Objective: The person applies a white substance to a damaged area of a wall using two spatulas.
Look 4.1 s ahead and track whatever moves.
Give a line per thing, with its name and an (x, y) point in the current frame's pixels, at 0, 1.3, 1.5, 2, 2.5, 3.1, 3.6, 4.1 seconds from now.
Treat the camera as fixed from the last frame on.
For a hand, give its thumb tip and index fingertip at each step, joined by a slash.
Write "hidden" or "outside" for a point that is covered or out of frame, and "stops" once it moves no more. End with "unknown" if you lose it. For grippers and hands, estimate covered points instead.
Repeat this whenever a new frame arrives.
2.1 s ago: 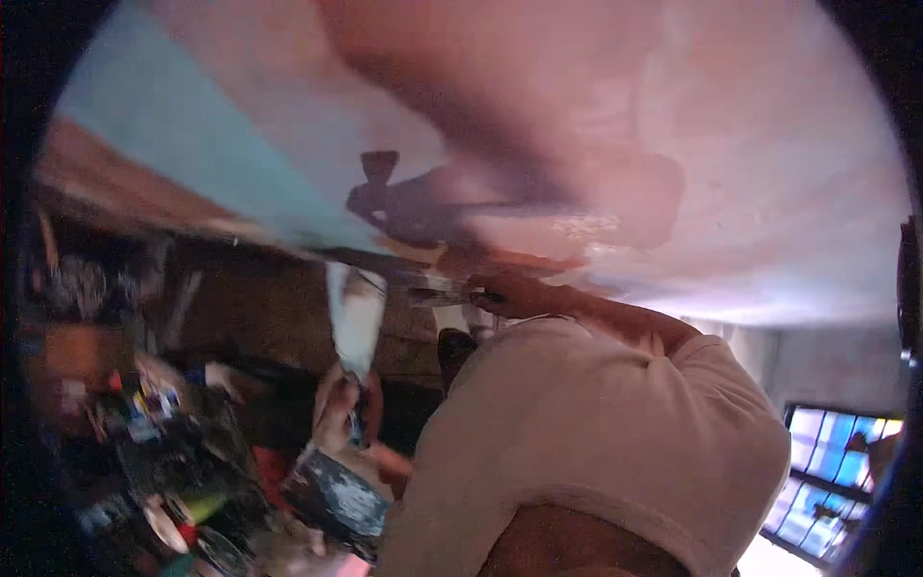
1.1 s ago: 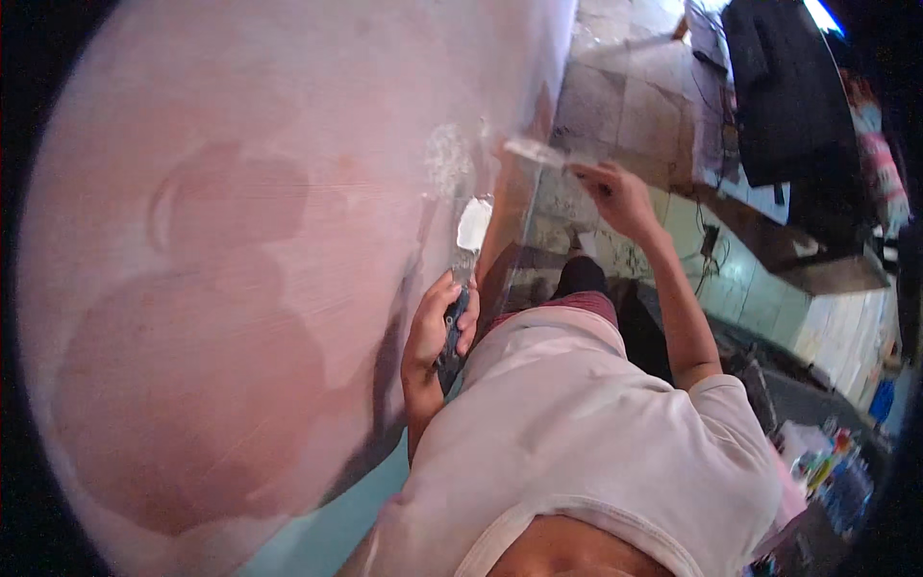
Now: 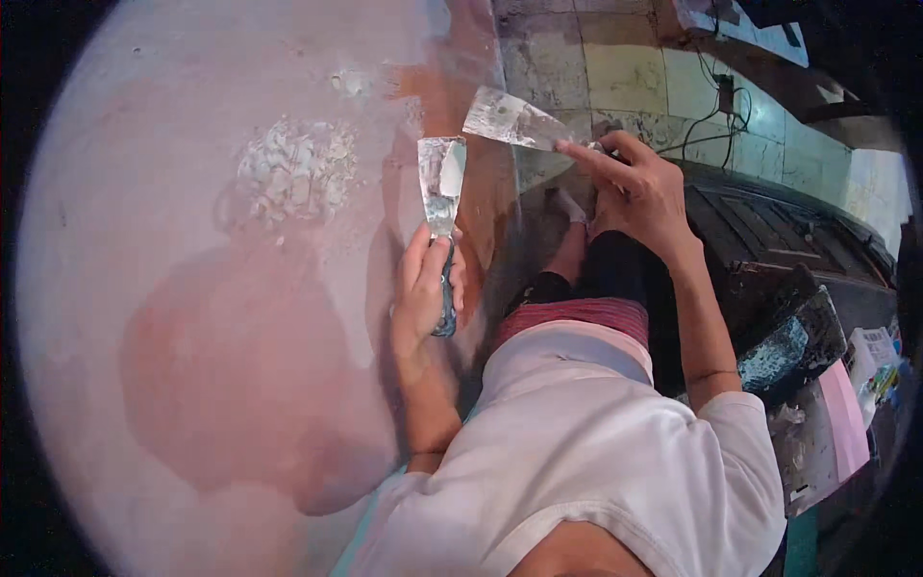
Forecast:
putty knife with blue-black handle: (441, 226) (445, 227) (447, 227) (415, 302) (417, 316) (432, 311) (440, 308) (446, 307)
putty knife with black handle: (555, 140) (542, 141) (547, 130) (433, 170) (403, 177) (384, 187) (400, 172) (408, 185)
left hand: (442, 231)/(457, 234) (448, 231)/(464, 230) (446, 233)/(463, 234) (411, 319)/(432, 315) (413, 334)/(432, 330) (426, 325)/(444, 322) (433, 321)/(452, 317) (440, 318)/(456, 317)
right hand: (602, 173)/(568, 141) (594, 182)/(550, 147) (599, 169)/(555, 136) (462, 191)/(444, 165) (418, 200)/(402, 173) (401, 217)/(384, 189) (435, 202)/(409, 170) (439, 221)/(411, 184)

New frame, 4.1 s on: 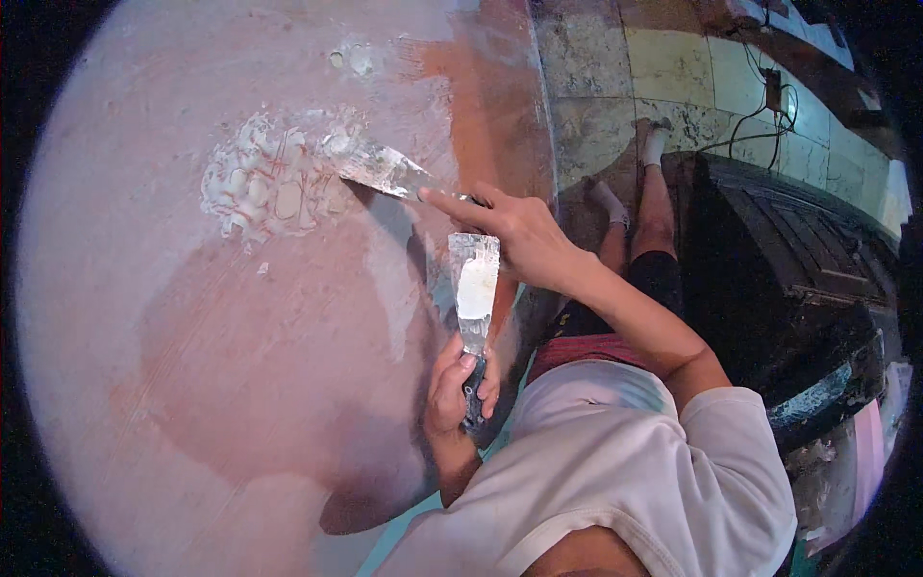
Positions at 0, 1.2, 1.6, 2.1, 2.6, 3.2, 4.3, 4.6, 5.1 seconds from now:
putty knife with blue-black handle: (475, 336) (475, 336) (473, 336) (493, 328) (491, 332) (494, 332) (505, 322) (504, 329) (520, 331)
putty knife with black handle: (428, 190) (421, 151) (488, 137) (395, 106) (377, 126) (365, 125) (394, 182) (360, 209) (387, 183)
left hand: (466, 351)/(485, 347) (467, 354)/(488, 350) (465, 351)/(488, 346) (487, 334)/(506, 329) (488, 339)/(507, 332) (489, 338)/(507, 334) (508, 327)/(509, 317) (503, 332)/(508, 328) (522, 333)/(523, 333)
right hand: (467, 233)/(431, 189) (463, 189)/(421, 153) (511, 152)/(489, 110) (413, 100)/(412, 60) (388, 127)/(402, 106) (380, 118)/(390, 81) (416, 230)/(402, 184) (377, 247)/(363, 192) (404, 238)/(388, 173)

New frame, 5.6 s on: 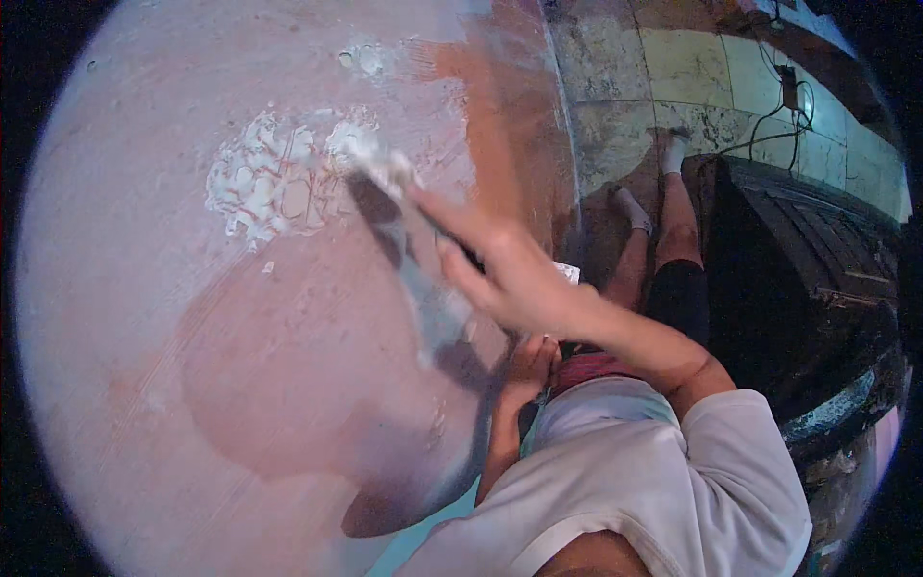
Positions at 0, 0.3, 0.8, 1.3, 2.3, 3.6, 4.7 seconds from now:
putty knife with black handle: (415, 205) (400, 211) (442, 131) (426, 173) (425, 161) (431, 163) (435, 115)
right hand: (449, 242)/(418, 176) (430, 256)/(396, 196) (477, 171)/(431, 126) (453, 209)/(415, 170) (461, 202)/(426, 154) (461, 196)/(430, 154) (473, 157)/(439, 117)

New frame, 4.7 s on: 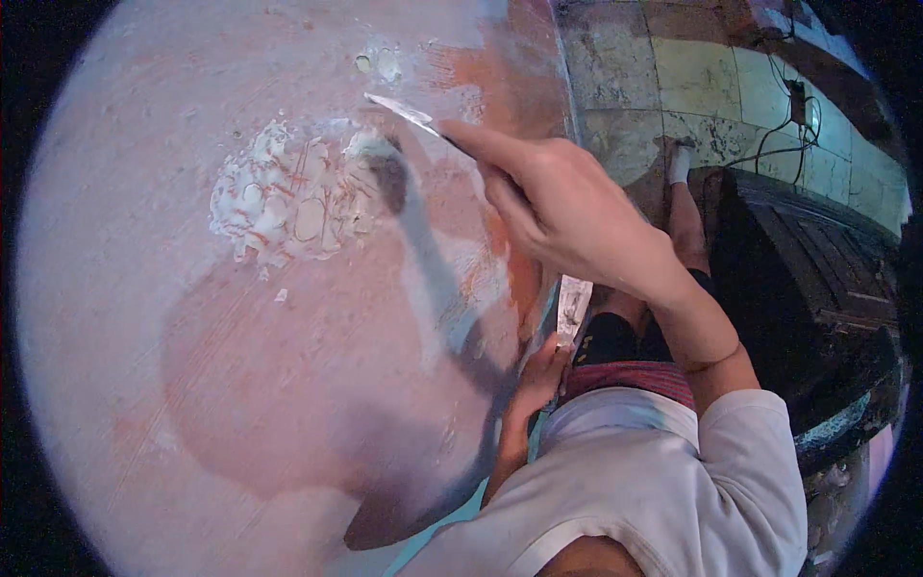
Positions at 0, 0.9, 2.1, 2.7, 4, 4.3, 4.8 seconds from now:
putty knife with black handle: (450, 137) (434, 163) (452, 161) (440, 169) (433, 179) (461, 183) (424, 188)
right hand: (491, 185)/(453, 139) (464, 194)/(430, 155) (496, 201)/(446, 153) (467, 202)/(438, 164) (460, 212)/(433, 168) (478, 209)/(451, 170) (454, 230)/(424, 171)

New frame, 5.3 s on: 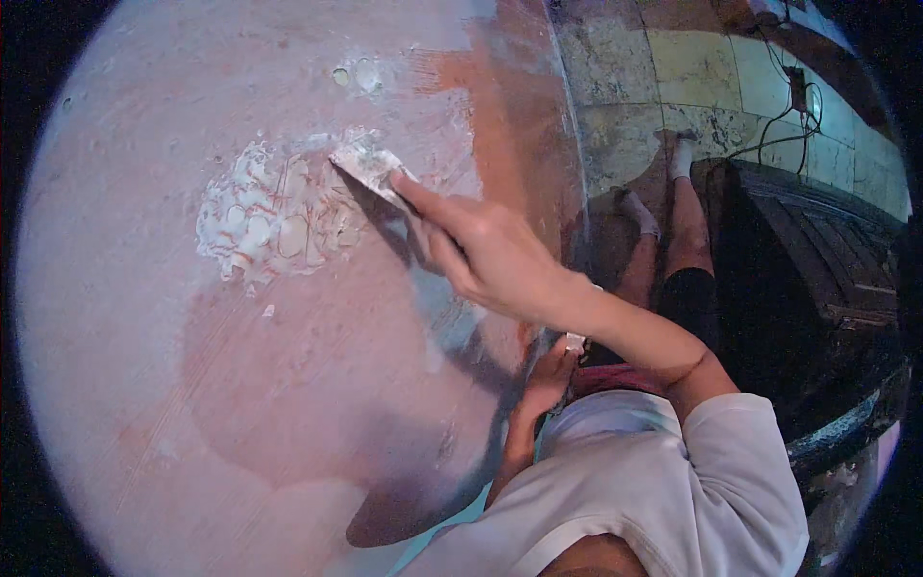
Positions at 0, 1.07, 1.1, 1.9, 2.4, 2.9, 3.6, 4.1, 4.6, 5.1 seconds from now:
putty knife with black handle: (405, 195) (427, 138) (422, 136) (433, 219) (417, 239) (432, 119) (385, 123) (418, 120) (400, 121) (397, 128)
right hand: (441, 234)/(404, 175) (476, 165)/(423, 138) (466, 154)/(414, 129) (461, 238)/(421, 204) (455, 267)/(409, 228) (459, 129)/(435, 104) (413, 151)/(381, 111) (442, 143)/(413, 105) (432, 149)/(396, 115) (425, 158)/(392, 123)

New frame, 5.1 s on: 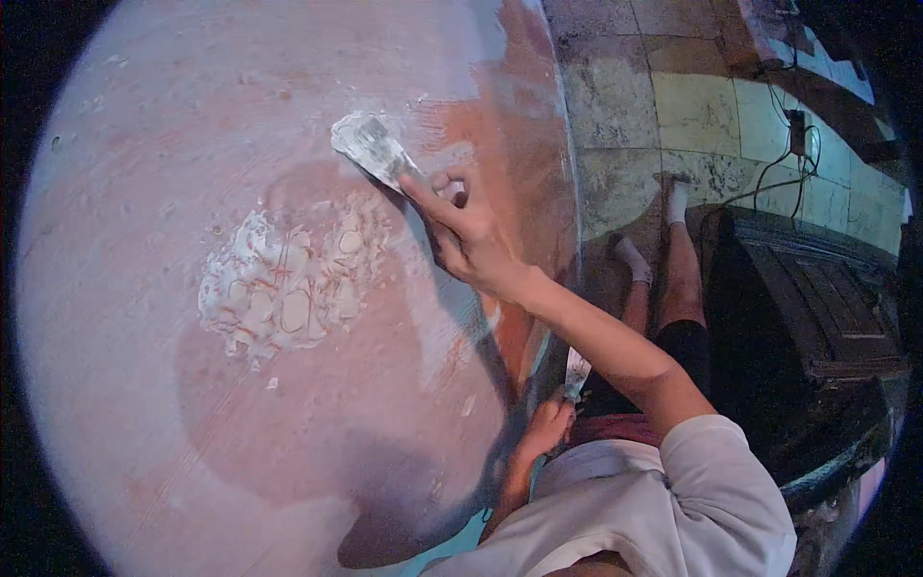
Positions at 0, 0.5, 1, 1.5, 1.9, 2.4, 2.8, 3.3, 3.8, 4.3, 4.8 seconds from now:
putty knife with blue-black handle: (573, 391) (567, 390) (544, 345) (549, 306) (532, 305) (524, 308) (537, 313) (543, 312) (547, 296) (540, 291) (542, 289)
putty knife with black handle: (414, 183) (435, 196) (570, 231) (594, 264) (636, 265) (605, 269) (652, 235) (643, 247) (650, 250) (623, 257) (617, 269)
left hand: (568, 397)/(568, 400) (566, 398)/(567, 401) (543, 350)/(558, 358) (543, 310)/(564, 317) (524, 313)/(546, 324) (516, 317)/(536, 332) (534, 315)/(550, 325) (543, 315)/(556, 324) (543, 300)/(562, 311) (539, 292)/(558, 303) (540, 291)/(559, 302)
right hand: (439, 214)/(410, 179) (461, 220)/(434, 182) (588, 239)/(565, 205) (608, 279)/(593, 256) (639, 283)/(624, 257) (625, 284)/(604, 263) (664, 245)/(651, 220) (661, 262)/(647, 230) (658, 269)/(650, 233) (638, 273)/(627, 242) (638, 279)/(623, 254)

